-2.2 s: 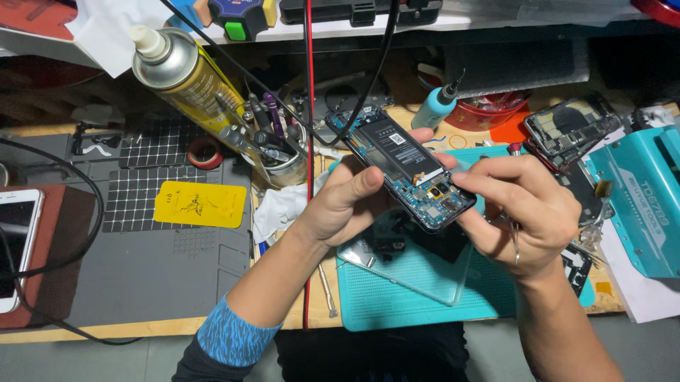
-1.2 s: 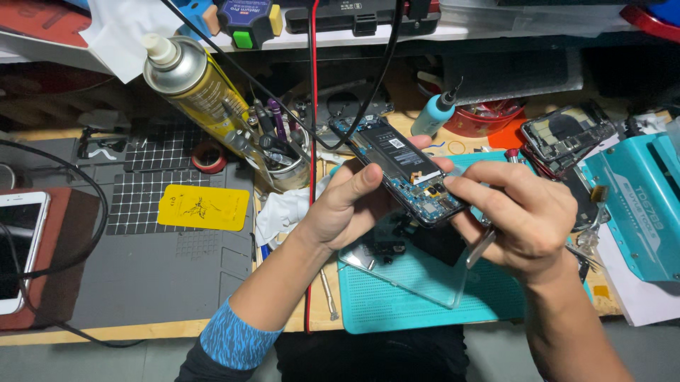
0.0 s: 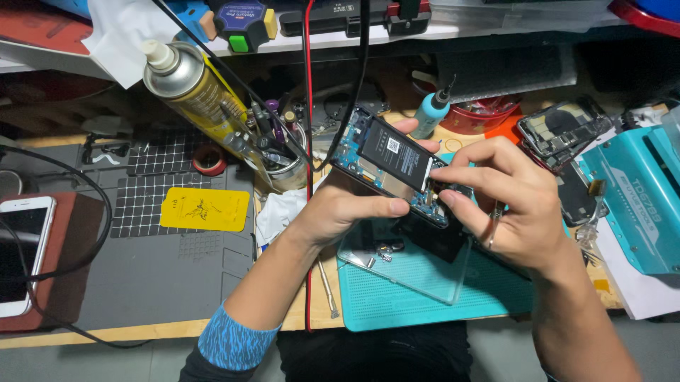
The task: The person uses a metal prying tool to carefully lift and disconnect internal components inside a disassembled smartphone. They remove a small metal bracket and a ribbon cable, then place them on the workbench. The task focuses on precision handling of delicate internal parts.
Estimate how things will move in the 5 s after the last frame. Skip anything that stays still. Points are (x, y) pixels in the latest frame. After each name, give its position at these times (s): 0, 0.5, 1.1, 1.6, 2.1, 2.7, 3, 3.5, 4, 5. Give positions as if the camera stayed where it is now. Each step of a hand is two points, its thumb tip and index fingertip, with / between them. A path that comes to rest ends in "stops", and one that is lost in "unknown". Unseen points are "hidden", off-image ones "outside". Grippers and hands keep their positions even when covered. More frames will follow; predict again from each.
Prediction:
opened smartphone with exposed battery: (393, 164) (398, 171) (399, 176) (404, 185) (419, 193) (412, 202) (411, 157) (437, 199) stops
metal tweezers: (494, 225) (491, 222) (494, 223) (496, 197) (497, 186) (499, 175) (489, 184) (534, 156) (519, 166) (510, 186)
left hand: (407, 210)/(413, 122) (413, 222)/(420, 122) (420, 222)/(412, 131) (422, 225)/(422, 129) (414, 210)/(435, 186) (415, 196)/(418, 174) (395, 158)/(390, 135) (424, 204)/(433, 180) (430, 213)/(433, 193) (430, 216)/(429, 193)
right hand: (445, 197)/(440, 171) (439, 202)/(441, 175) (443, 196)/(451, 182) (448, 192)/(455, 183) (443, 176)/(439, 161) (440, 189)/(443, 175) (438, 213)/(432, 187) (475, 164)/(472, 168) (451, 184)/(440, 164) (441, 193)/(442, 170)

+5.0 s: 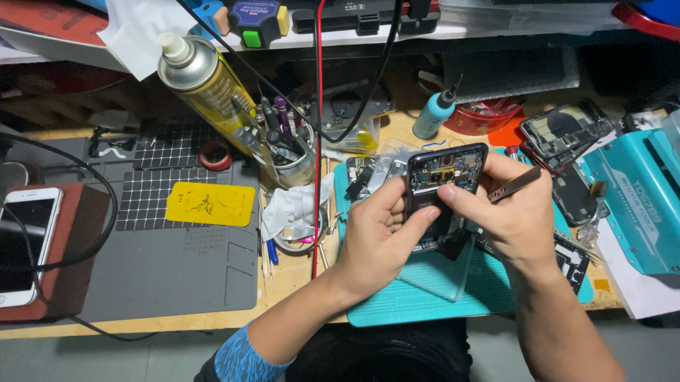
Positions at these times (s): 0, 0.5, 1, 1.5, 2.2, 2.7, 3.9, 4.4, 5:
opened smartphone with exposed battery: (442, 197) (441, 196) (438, 193) (439, 193) (446, 205) (448, 207) (441, 206) (418, 187) (418, 187)
metal tweezers: (513, 186) (511, 185) (512, 174) (514, 182) (526, 193) (532, 201) (520, 190) (498, 168) (488, 164)
left hand: (434, 214)/(433, 192) (431, 212)/(432, 192) (430, 207)/(431, 188) (424, 205)/(425, 185) (427, 222)/(428, 205) (429, 226)/(431, 206) (428, 221)/(432, 198) (411, 185)/(416, 160) (418, 181)/(420, 162)
right hand: (445, 191)/(446, 169) (443, 188)/(443, 168) (441, 183)/(438, 163) (442, 195)/(446, 170) (449, 211)/(453, 188) (451, 215)/(454, 194) (449, 196)/(445, 171) (443, 177)/(438, 168) (436, 173)/(429, 168)

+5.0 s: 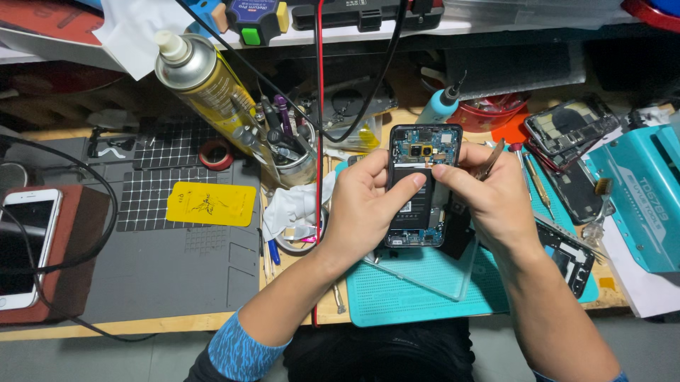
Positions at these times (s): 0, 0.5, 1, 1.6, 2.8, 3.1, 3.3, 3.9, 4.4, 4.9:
opened smartphone with exposed battery: (421, 186) (410, 188) (402, 183) (413, 171) (421, 171) (422, 170) (422, 170) (422, 169) (418, 169) (392, 175)
metal tweezers: (492, 161) (504, 163) (550, 156) (501, 178) (487, 184) (492, 183) (495, 183) (498, 181) (501, 175) (488, 145)
left hand: (421, 179)/(422, 160) (408, 180)/(417, 154) (395, 174)/(401, 153) (407, 167)/(405, 136) (414, 175)/(424, 155) (415, 174)/(425, 156) (415, 174)/(425, 156) (416, 174)/(426, 155) (415, 170)/(423, 152) (403, 153)/(400, 129)
right hand: (439, 170)/(432, 166) (446, 160)/(455, 126) (600, 110)/(497, 148) (470, 176)/(480, 166) (459, 179)/(477, 182) (466, 178)/(483, 182) (468, 177)/(485, 181) (468, 174)/(485, 177) (472, 169)/(489, 169) (478, 157)/(485, 173)

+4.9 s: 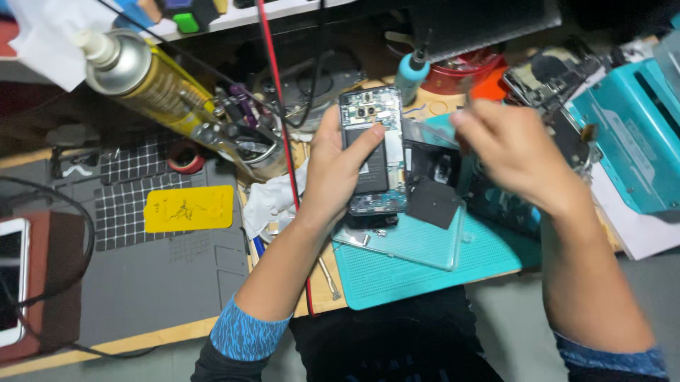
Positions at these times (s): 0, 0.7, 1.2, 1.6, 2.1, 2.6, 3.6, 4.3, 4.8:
opened smartphone with exposed battery: (373, 152) (353, 159) (376, 168) (396, 166) (347, 155) (344, 156) (346, 142) (345, 151) (350, 156)
metal tweezers: (467, 106) (405, 136) (469, 115) (466, 113) (476, 118) stops
black inner cover with charging coil sheet: (429, 202) (429, 202) (429, 202) (429, 202) (424, 199) (422, 200) (427, 156) (417, 163) (419, 161)
left hand: (381, 127)/(374, 103) (355, 134)/(353, 115) (380, 150)/(381, 118) (396, 161)/(399, 120) (346, 149)/(334, 96) (341, 151)/(328, 102) (335, 142)/(332, 106) (336, 145)/(334, 107) (342, 151)/(338, 110)
right hand: (459, 120)/(469, 136) (416, 140)/(424, 128) (482, 126)/(485, 112) (473, 130)/(480, 124) (414, 198)/(420, 171) (420, 196)/(433, 184) (437, 132)/(437, 123) (424, 154)/(422, 133) (393, 242)/(391, 225)

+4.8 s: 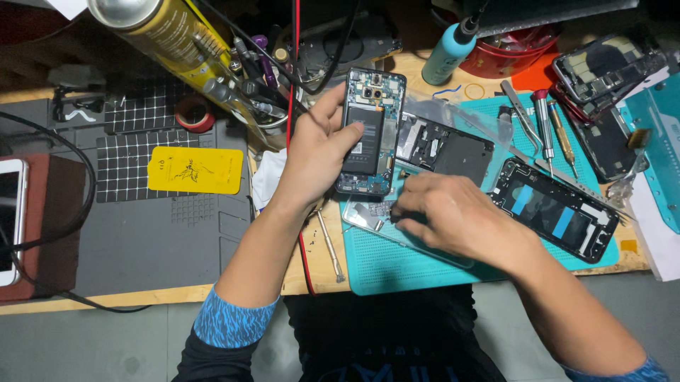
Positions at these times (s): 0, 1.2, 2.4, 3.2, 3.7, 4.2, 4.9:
opened smartphone with exposed battery: (369, 134) (378, 133) (416, 157) (414, 162) (410, 167) (402, 142) (403, 126)
small black component with ribbon cable: hidden hidden (441, 152) (440, 144) (439, 139) (452, 133) (441, 137)
left hand: (362, 127)/(362, 82) (370, 129)/(370, 84) (426, 159)/(431, 138) (426, 156)/(427, 141) (416, 143)/(424, 134) (406, 149)/(374, 70) (397, 124)/(405, 92)
right hand: (403, 230)/(403, 211) (436, 203)/(438, 193) (449, 157)/(459, 147) (445, 154)/(450, 144) (455, 148)/(451, 139) (467, 135)/(459, 133) (454, 141)/(460, 127)

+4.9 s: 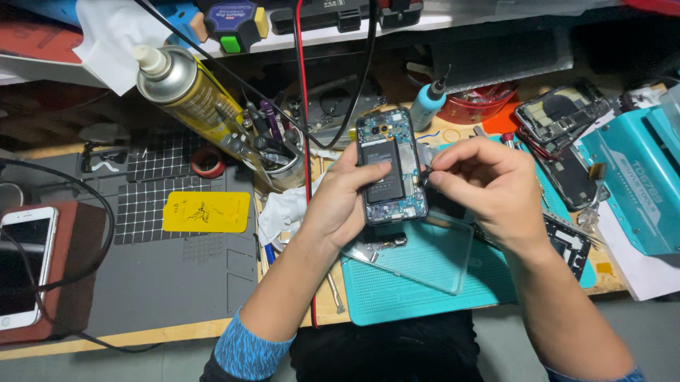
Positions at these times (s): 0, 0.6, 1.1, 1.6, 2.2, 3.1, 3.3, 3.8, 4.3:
opened smartphone with exposed battery: (392, 167) (382, 162) (386, 152) (387, 153) (383, 154) (378, 145) (380, 146) (373, 147) (370, 145)
small black component with ribbon cable: (426, 175) (410, 188) (414, 190) (406, 197) (402, 202) (404, 200) (404, 201) hidden hidden
left hand: (387, 165)/(392, 138) (387, 178)/(387, 141) (392, 173)/(397, 143) (389, 172)/(395, 144) (387, 173)/(390, 145) (398, 198)/(383, 148) (396, 197)/(384, 149) (394, 203)/(379, 154) (396, 201)/(382, 158)
right hand: (437, 178)/(441, 166) (419, 190)/(420, 180) (427, 192)/(425, 178) (415, 201)/(413, 185) (413, 205)/(410, 191) (412, 198)/(408, 183) (411, 199)/(408, 183) (416, 214)/(416, 182) (418, 201)/(421, 174)

